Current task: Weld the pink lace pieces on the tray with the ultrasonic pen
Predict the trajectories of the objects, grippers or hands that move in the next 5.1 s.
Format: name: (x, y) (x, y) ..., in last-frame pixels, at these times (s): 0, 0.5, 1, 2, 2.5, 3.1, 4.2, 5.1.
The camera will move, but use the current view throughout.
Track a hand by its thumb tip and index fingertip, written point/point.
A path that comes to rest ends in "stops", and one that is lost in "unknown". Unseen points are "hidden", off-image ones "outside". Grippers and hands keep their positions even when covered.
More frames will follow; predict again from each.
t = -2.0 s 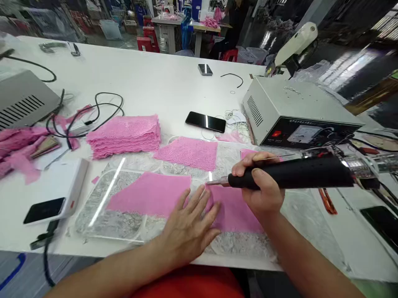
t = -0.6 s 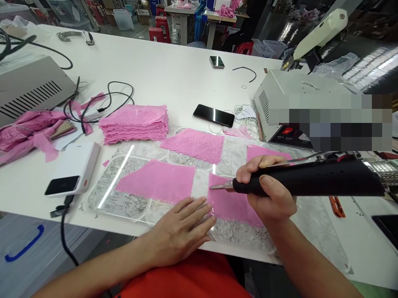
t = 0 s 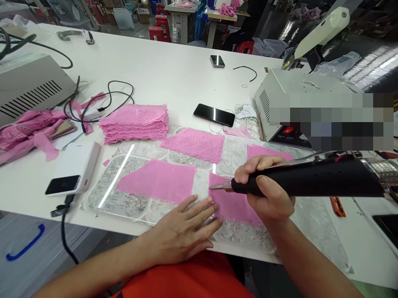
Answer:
black ultrasonic welding pen: (302, 179) (311, 184) (305, 186) (326, 181) (325, 177) (348, 181) (365, 180) (396, 204)
left hand: (210, 243)/(222, 223) (210, 254)/(220, 240) (212, 255)/(221, 240) (219, 207)/(223, 188) (218, 205)/(223, 188) (216, 204)/(223, 187) stops
right hand: (257, 176)/(260, 171) (270, 188)/(269, 178) (254, 193)/(258, 187) (288, 171)/(295, 164) (293, 167)/(300, 164) (313, 170)/(318, 169) (337, 167)/(345, 167) (356, 188)/(361, 185)

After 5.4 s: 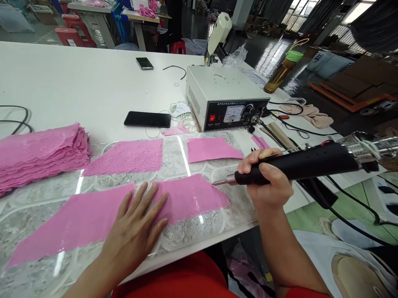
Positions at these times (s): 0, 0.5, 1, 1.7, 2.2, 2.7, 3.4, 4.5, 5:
black ultrasonic welding pen: (295, 165) (299, 172) (325, 184) (342, 191) (299, 210) (252, 231) stops
pink lace piece with lining: (190, 197) (190, 197) (190, 197) (190, 197) (190, 197) (121, 217) (86, 276) (89, 229) (92, 225)
left hand: (161, 217)/(168, 196) (161, 217)/(167, 195) (162, 217)/(168, 195) (171, 230)/(178, 215) (226, 201)/(225, 200) (41, 224)/(54, 234) (41, 228)/(30, 254) (2, 274)/(12, 280) (9, 266)/(14, 275)
right hand: (259, 166)/(261, 161) (261, 172)/(263, 167) (286, 183)/(287, 177) (300, 184)/(299, 175) unknown

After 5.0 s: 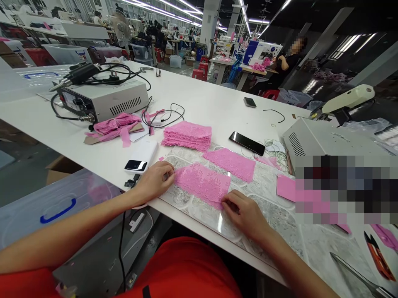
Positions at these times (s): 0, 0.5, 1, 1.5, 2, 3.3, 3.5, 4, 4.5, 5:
pink lace piece with lining: (204, 183) (203, 187) (204, 191) (210, 160) (188, 127) stops
pink lace piece with lining: (188, 178) (188, 178) (199, 173) (210, 168) hidden hidden hidden hidden hidden hidden
sheer pink lace piece: hidden hidden hidden hidden hidden (212, 174) (204, 182) (215, 187) stops
sheer pink lace piece: hidden hidden hidden hidden hidden hidden hidden hidden (216, 156) (232, 154)
left hand: (174, 174)/(170, 180) (170, 175)/(166, 181) (172, 186)/(176, 180) (175, 139)/(175, 142) (172, 129)/(173, 131) (186, 167)/(185, 173) (184, 168)/(183, 173) (204, 155)/(201, 160) (206, 153)/(204, 158) (237, 161)/(222, 160)
right hand: (225, 202)/(224, 206) (228, 208)/(224, 211) (225, 217)/(220, 211) (231, 145)/(234, 153) (215, 135)/(213, 133) (234, 189)/(226, 189) (225, 192)/(219, 192) (228, 167)/(225, 169) (218, 160)/(218, 158) (236, 144)/(235, 145)

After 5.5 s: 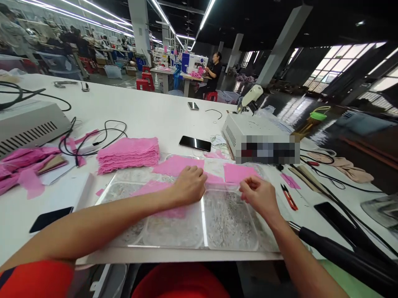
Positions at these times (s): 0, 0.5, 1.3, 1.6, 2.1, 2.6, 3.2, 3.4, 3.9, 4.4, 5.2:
sheer pink lace piece: (213, 180) (227, 208) stops
plain pink fabric piece: hidden hidden hidden hidden hidden hidden hidden hidden hidden (242, 172) (230, 204)
left hand: (201, 185)/(200, 184) (199, 211)/(196, 212) (228, 173)/(227, 176) (228, 176)/(228, 176) (227, 178)/(227, 179) (228, 174)/(226, 178) (227, 175)/(225, 177) (228, 174)/(226, 176) (228, 173)/(227, 175) (233, 177)/(232, 170) (212, 210)/(214, 213)
right hand: (241, 182)/(243, 188) (261, 219)/(264, 225) (253, 180)/(248, 179) (243, 179)/(239, 177) (242, 181)/(238, 179) (240, 181)/(236, 179) (240, 179)/(236, 180) (238, 178)/(235, 179) (237, 177)/(233, 179) (238, 175)/(236, 178) (260, 210)/(244, 204)

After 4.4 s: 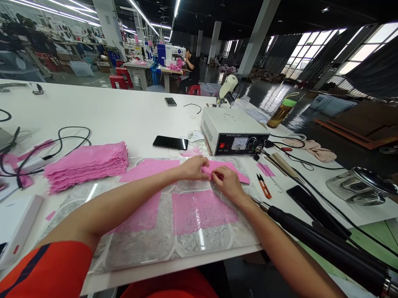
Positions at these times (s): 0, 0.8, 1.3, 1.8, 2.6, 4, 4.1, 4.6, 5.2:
plain pink fabric piece: (218, 170) (203, 206) (204, 209) (204, 209) (199, 211) (123, 221) (127, 221) (129, 219) (133, 216)
left hand: (208, 177)/(208, 169) (182, 218)/(186, 220) (182, 227)/(184, 231) (182, 223)/(182, 229) (179, 205)/(182, 209) (103, 205)/(108, 206) (107, 212)/(112, 206) (103, 215)/(112, 190) (99, 212)/(108, 203)
right hand: (214, 174)/(212, 176) (234, 208)/(218, 204) (243, 210)/(223, 200) (245, 212)/(224, 198) (207, 222)/(206, 211) (136, 196)/(131, 200) (151, 199)/(150, 204) (160, 200)/(159, 206) (203, 173)/(205, 174)

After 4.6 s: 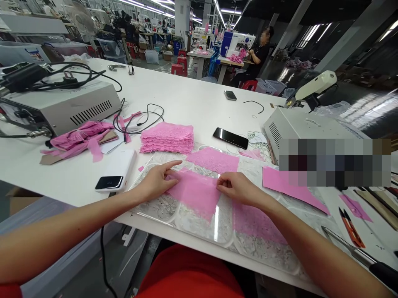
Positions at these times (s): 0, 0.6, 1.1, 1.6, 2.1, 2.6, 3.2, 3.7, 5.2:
plain pink fabric piece: hidden hidden hidden hidden (292, 182) (295, 181) (272, 215) (274, 216) (268, 220)
left hand: (178, 180)/(181, 162) (175, 176)/(177, 171) (228, 169)/(230, 171) (264, 174)/(272, 174) (282, 171)/(283, 175) (282, 172)/(281, 174) (245, 204)/(243, 208) (242, 204)/(245, 207) (233, 255)/(241, 229)
right hand: (222, 187)/(220, 191) (269, 176)/(269, 178) (275, 180)/(274, 184) (279, 179)/(279, 186) (281, 178)/(287, 172) (298, 182)/(291, 175) (282, 230)/(271, 227) (277, 232)/(266, 231) unknown

